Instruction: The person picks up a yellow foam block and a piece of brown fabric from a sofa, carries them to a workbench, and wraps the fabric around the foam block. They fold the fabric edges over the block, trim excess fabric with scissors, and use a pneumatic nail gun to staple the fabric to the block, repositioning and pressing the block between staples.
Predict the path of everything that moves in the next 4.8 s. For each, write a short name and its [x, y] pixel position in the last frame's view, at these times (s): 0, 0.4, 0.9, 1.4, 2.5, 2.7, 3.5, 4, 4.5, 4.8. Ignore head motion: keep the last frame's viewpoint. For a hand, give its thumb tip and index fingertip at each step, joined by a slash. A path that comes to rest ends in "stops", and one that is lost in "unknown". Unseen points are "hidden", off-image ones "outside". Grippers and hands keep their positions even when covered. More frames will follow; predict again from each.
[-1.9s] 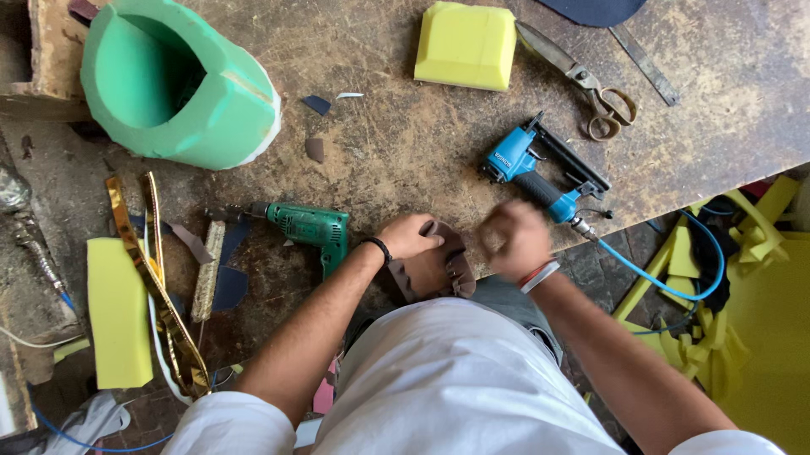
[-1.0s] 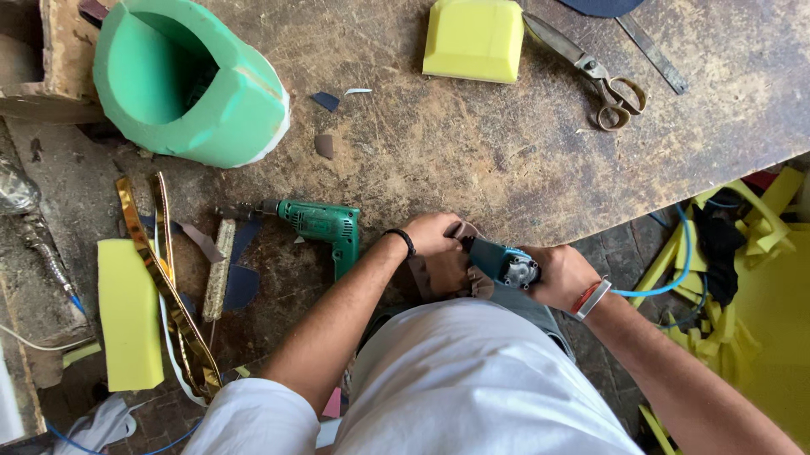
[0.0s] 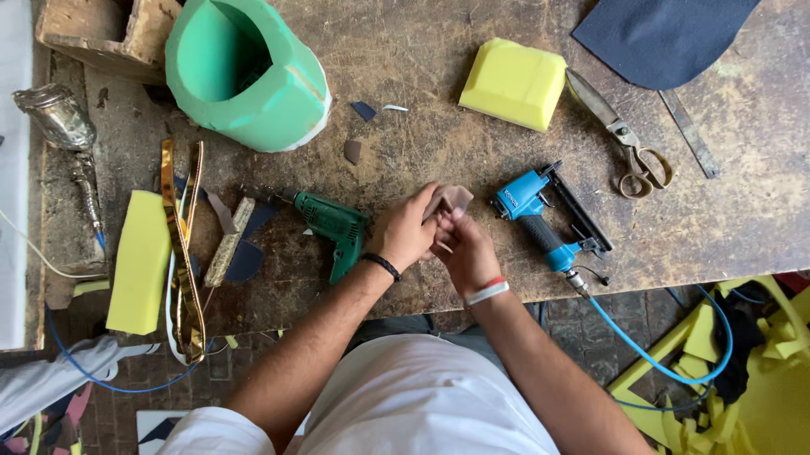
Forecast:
blue pneumatic nail gun: [547, 219] [547, 219] [547, 219] [547, 219] [487, 229] [487, 226] [491, 220] [560, 203] stops
small brown fabric-covered pad: [445, 209] [444, 201] [432, 199] [443, 198] [431, 212] [431, 212] [431, 211] [445, 190] [439, 205] [441, 204]
left hand: [436, 217]/[435, 180] [437, 205]/[434, 166] [425, 190]/[421, 171] [447, 184]/[438, 172] [429, 205]/[434, 168] [431, 202]/[436, 164] [434, 207]/[438, 166] [437, 192]/[437, 152] [447, 204]/[446, 173] [443, 194]/[447, 168]
right hand: [456, 214]/[446, 223] [447, 199]/[434, 197] [436, 186]/[428, 191] [440, 200]/[429, 197] [477, 245]/[475, 238] [478, 245]/[477, 244] [480, 240]/[479, 241] [535, 225]/[552, 188] [452, 196]/[454, 171] [452, 195]/[452, 189]

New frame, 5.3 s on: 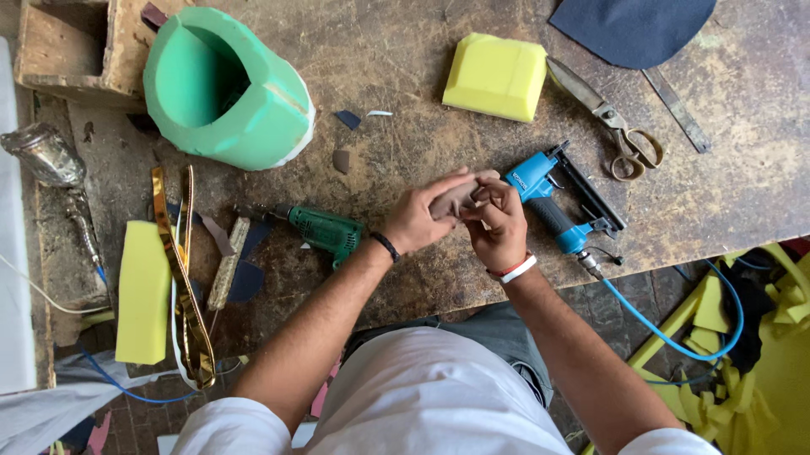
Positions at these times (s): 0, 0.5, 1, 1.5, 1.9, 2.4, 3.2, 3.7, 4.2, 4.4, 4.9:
blue pneumatic nail gun: [557, 200] [557, 200] [531, 207] [500, 211] [519, 214] [509, 216] [550, 198] [574, 191] [576, 193] [574, 199] [706, 186]
small brown fabric-covered pad: [458, 198] [463, 190] [443, 198] [444, 189] [447, 192] [449, 190] [447, 183] [442, 198] [416, 155] [355, 94] [350, 82]
left hand: [461, 216]/[471, 171] [461, 197]/[463, 162] [443, 197]/[443, 162] [445, 192]/[449, 159] [442, 198]/[448, 159] [448, 197]/[454, 159] [433, 209]/[450, 175] [462, 240]/[417, 188] [436, 189]/[384, 135] [426, 130]/[389, 79] [505, 141]/[503, 83]
right hand: [459, 215]/[464, 213] [497, 218]/[507, 203] [517, 229]/[526, 215] [492, 238]/[490, 228] [502, 235]/[499, 221] [494, 240]/[490, 228] [544, 224]/[559, 194] [566, 227]/[561, 191] [568, 227]/[572, 195] [573, 230]/[572, 198] [702, 223]/[713, 190]

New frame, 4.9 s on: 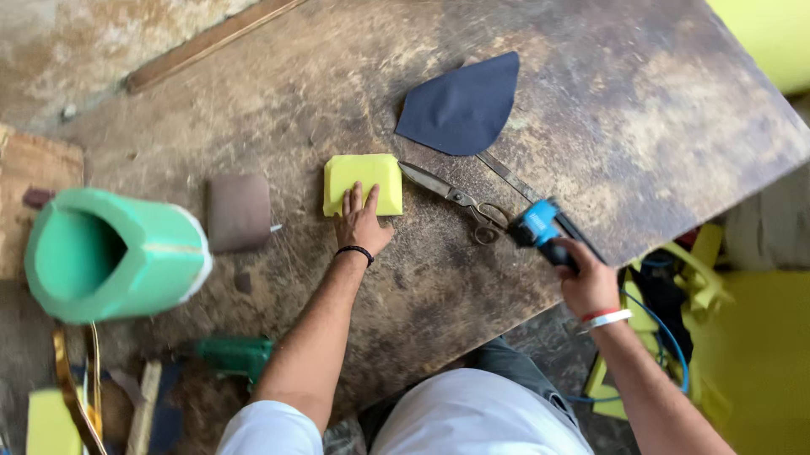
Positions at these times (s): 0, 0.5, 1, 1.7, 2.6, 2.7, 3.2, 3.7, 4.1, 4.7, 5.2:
blue pneumatic nail gun: [552, 235] [593, 202] stops
yellow foam block with plywood back: [363, 185] [378, 254] [394, 262] [385, 259] hidden hidden hidden hidden hidden hidden hidden
brown fabric piece with navy backing: [461, 107] [461, 107] [461, 107] [457, 107] [396, 258] [386, 249] [397, 259] stops
large metal scissors: [461, 198] [453, 201] [509, 145] [551, 116] stops
left hand: [390, 229]/[374, 183] [413, 293]/[388, 251] [426, 268]/[408, 240] [470, 165]/[456, 138] [325, 274]/[307, 257] [334, 276]/[305, 262] [342, 285]/[327, 277] [356, 295]/[346, 282] [346, 297]/[337, 285] [351, 299]/[343, 288] [384, 284]/[356, 270]
right hand: [558, 266]/[556, 238] [475, 225]/[479, 187] [499, 170]/[509, 166] [537, 188]/[544, 171] [436, 224]/[429, 193] [438, 233]/[435, 197] [454, 253]/[446, 235] [449, 245]/[440, 227] [449, 247]/[439, 220] [457, 255]/[443, 229] [433, 270]/[435, 242]

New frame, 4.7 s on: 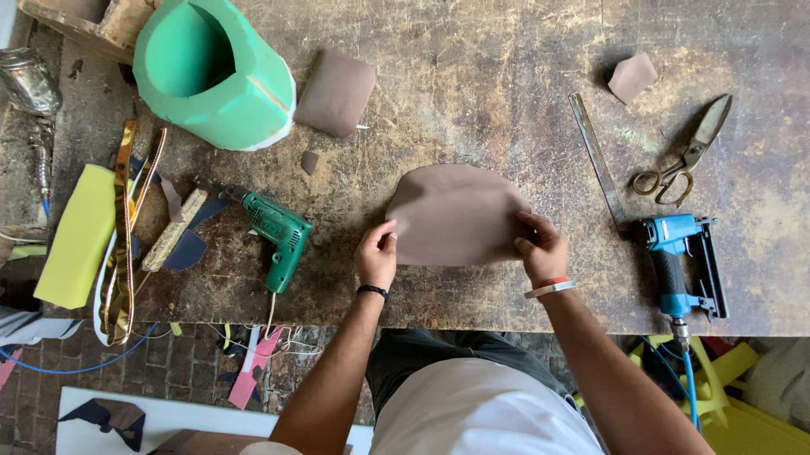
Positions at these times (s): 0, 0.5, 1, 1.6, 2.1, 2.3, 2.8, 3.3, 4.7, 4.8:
blue pneumatic nail gun: [677, 262] [677, 262] [677, 262] [677, 262] [677, 262] [677, 262] [674, 255] [546, 240] [506, 230] [528, 223]
brown fabric piece with navy backing: [457, 216] [458, 210] [486, 228] [461, 225] [464, 226] [464, 221] [460, 227] stops
left hand: [397, 227]/[396, 214] [434, 230]/[414, 204] [451, 219]/[459, 204] [473, 206]/[458, 171] [466, 212]/[453, 174] [469, 217]/[452, 173] [461, 220]/[442, 176] [457, 225]/[439, 173] [465, 212]/[444, 173] [468, 214]/[446, 173]
right hand: [517, 240]/[518, 209] [486, 242]/[501, 218] [504, 228]/[503, 217] [480, 207]/[467, 204] [484, 193]/[469, 199] [479, 190]/[465, 197] [625, 249]/[678, 232] [540, 257]/[549, 231] [506, 256]/[523, 247] [524, 246]/[538, 234]

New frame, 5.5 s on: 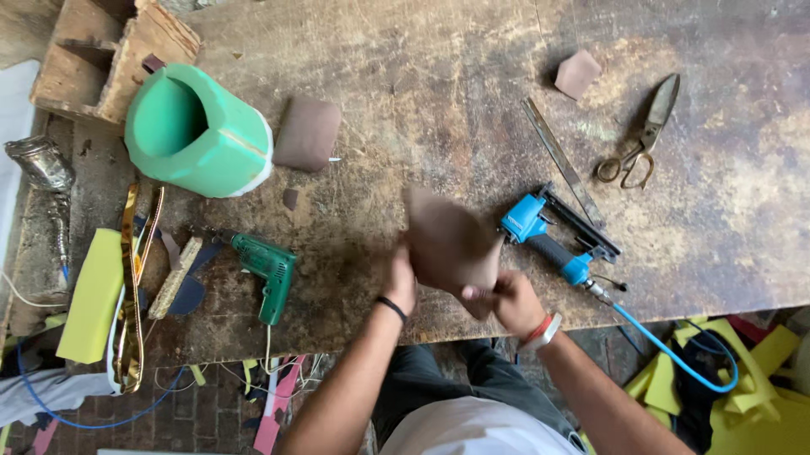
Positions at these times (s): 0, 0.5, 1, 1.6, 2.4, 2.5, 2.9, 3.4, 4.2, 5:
blue pneumatic nail gun: [553, 236] [553, 236] [553, 236] [553, 236] [525, 235] [507, 246] [491, 233] [546, 239] [546, 239] [534, 236]
brown fabric piece with navy backing: [452, 244] [429, 264] [455, 259] [443, 257] [434, 258] [431, 257] [432, 258] [452, 259] [445, 265] [440, 249]
left hand: [411, 230]/[408, 214] [442, 250]/[422, 197] [458, 241]/[446, 193] [453, 230]/[433, 197] [443, 240]/[430, 196] [442, 239]/[432, 194] [444, 244]/[439, 193] [478, 240]/[459, 198] [431, 241]/[429, 216] [441, 269]/[420, 223]
right hand: [464, 287]/[465, 273] [452, 251]/[444, 245] [475, 204]/[463, 210] [458, 209]/[448, 221] [527, 263]/[541, 246] [517, 266]/[530, 256] [504, 253]/[519, 251] [492, 249]/[489, 248] [459, 247]/[450, 257] [519, 255]/[540, 221]

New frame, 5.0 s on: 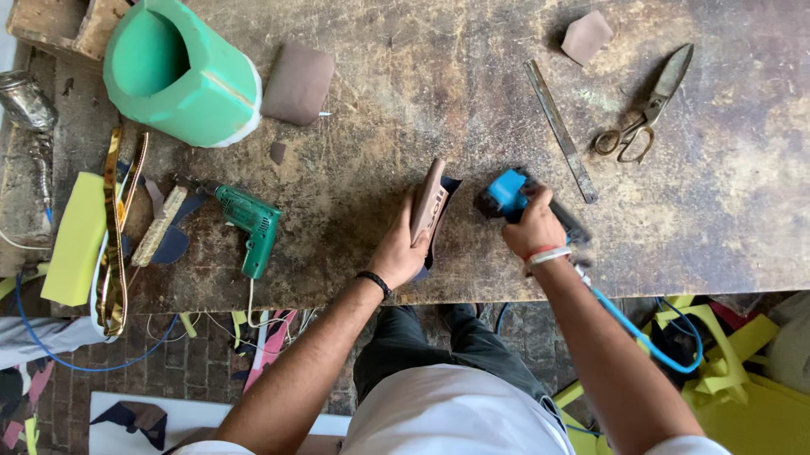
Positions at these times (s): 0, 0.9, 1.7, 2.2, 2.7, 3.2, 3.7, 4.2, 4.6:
blue pneumatic nail gun: [524, 205] [464, 244] [550, 231] stops
yellow foam block with plywood back: [433, 215] [435, 209] [415, 222] [430, 229] [429, 226] [440, 235] [442, 234] [442, 233] [441, 239]
brown fabric piece with navy backing: [428, 212] [429, 209] [419, 226] [435, 228] [436, 228] [444, 237] stops
large metal scissors: [651, 110] [651, 110] [652, 109] [655, 127] [439, 278] [415, 242] [416, 241] [426, 246] [459, 264]
left hand: [427, 232]/[408, 184] [423, 237]/[415, 183] [393, 237]/[377, 225] [398, 213]/[396, 212] [439, 175]/[431, 180] [441, 176]/[428, 183] [441, 175]/[428, 183] [447, 177]/[434, 180] [453, 174]/[445, 182]
right hand: [507, 224]/[532, 190] [463, 261]/[485, 249] [615, 132]/[641, 117] [626, 117]/[626, 128] [445, 297]/[434, 324] [401, 260]/[398, 288] [403, 259]/[402, 289] [417, 265]/[415, 295] [463, 283]/[461, 314]

